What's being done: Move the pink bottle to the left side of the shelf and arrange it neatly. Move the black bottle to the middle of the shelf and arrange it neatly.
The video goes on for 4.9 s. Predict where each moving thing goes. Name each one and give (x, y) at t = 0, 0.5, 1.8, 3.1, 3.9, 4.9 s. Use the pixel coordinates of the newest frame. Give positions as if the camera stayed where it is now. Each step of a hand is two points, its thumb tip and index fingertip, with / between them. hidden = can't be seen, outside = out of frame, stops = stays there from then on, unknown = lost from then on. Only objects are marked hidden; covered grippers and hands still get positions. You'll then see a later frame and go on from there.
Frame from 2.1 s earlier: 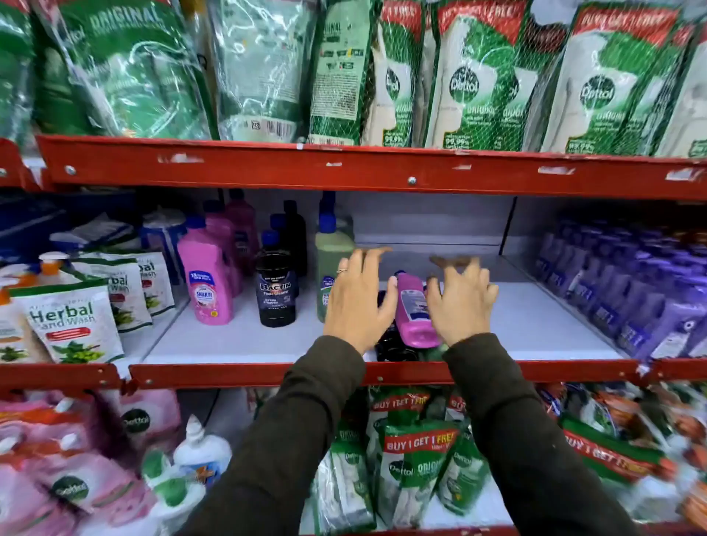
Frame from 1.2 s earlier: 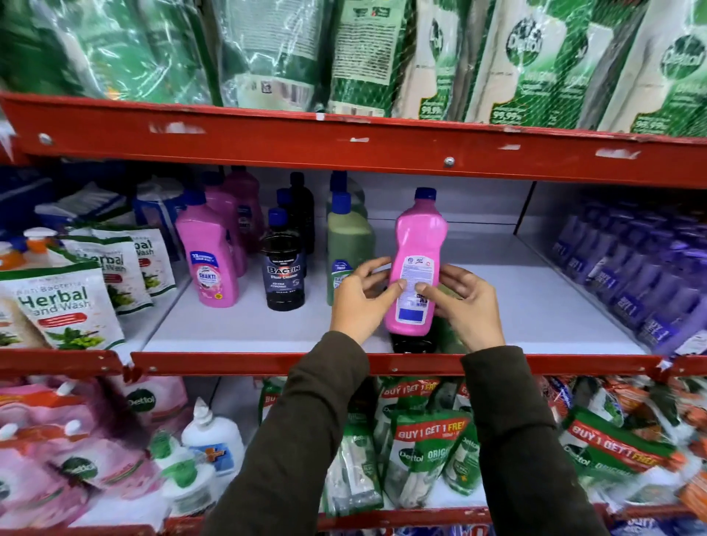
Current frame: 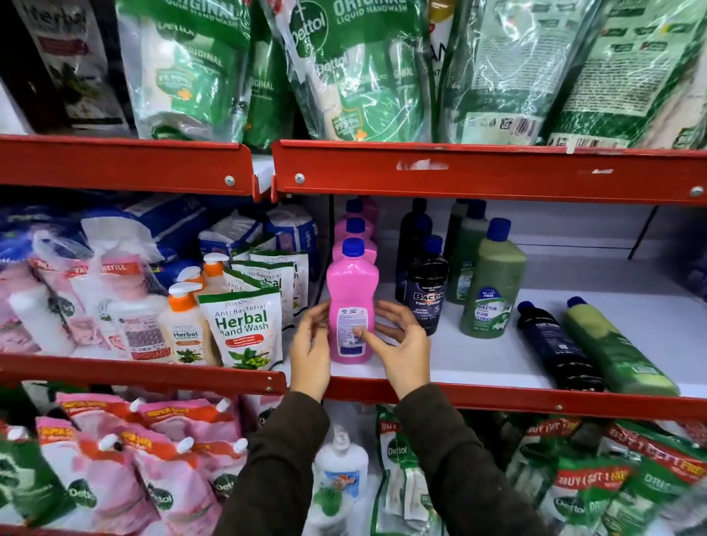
black bottle with blue cap: (558, 349) (558, 349) (548, 345) (461, 316) (432, 319) (436, 316)
left hand: (325, 325)/(331, 306) (341, 333)/(331, 302) (509, 339)/(508, 320) (456, 339)/(439, 312) (414, 336)/(416, 313) (415, 337)/(403, 316)
right hand: (358, 332)/(377, 308) (342, 351)/(357, 317) (586, 350)/(574, 328) (477, 344)/(480, 318) (452, 341)/(451, 317) (463, 342)/(464, 310)

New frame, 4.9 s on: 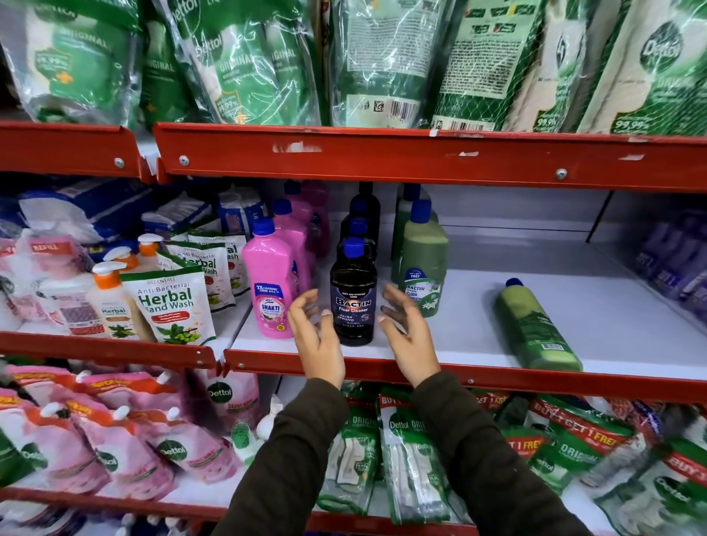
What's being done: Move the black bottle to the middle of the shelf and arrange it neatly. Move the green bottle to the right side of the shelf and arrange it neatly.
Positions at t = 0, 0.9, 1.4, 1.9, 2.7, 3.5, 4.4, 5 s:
black bottle with blue cap: (353, 294) (353, 294) (353, 294) (353, 294) (353, 294) (353, 294) (351, 298) (348, 308)
green bottle with blue cap: (536, 328) (535, 326) (494, 297) (437, 289) (432, 287) (439, 303) stops
left hand: (328, 314)/(318, 294) (530, 331)/(512, 333) (460, 331)/(452, 297) (405, 310)/(412, 299) (406, 302)/(412, 292) (395, 318)/(411, 304) (312, 287)/(329, 279) (295, 319)/(301, 289)
right hand: (380, 320)/(384, 289) (543, 330)/(554, 319) (486, 331)/(508, 296) (446, 324)/(454, 300) (446, 317)/(443, 296) (478, 337)/(469, 306) (376, 312)/(373, 285) (373, 349)/(377, 309)

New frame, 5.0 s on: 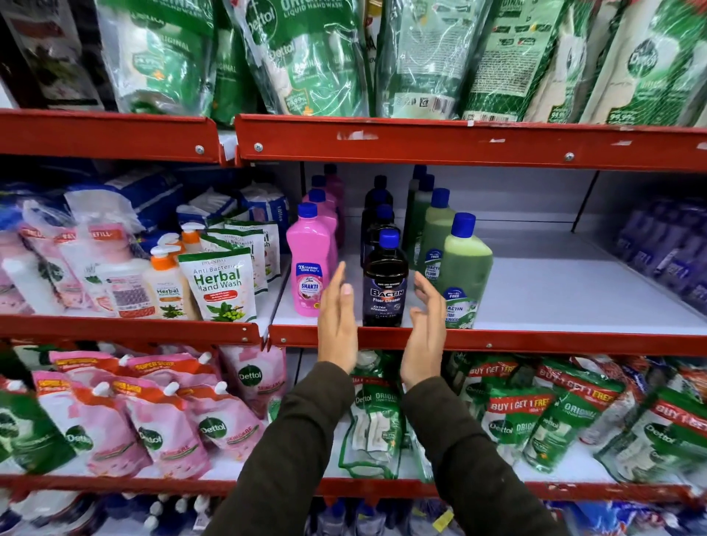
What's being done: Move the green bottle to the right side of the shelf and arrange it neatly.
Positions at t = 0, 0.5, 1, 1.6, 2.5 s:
left hand: (347, 285)/(346, 262) (281, 262)/(294, 254) (272, 280)/(280, 265) (374, 299)/(362, 280) (462, 293)/(442, 271)
right hand: (415, 309)/(414, 276) (329, 273)/(326, 257) (326, 291)/(325, 268) (408, 297)/(401, 279) (501, 291)/(502, 272)

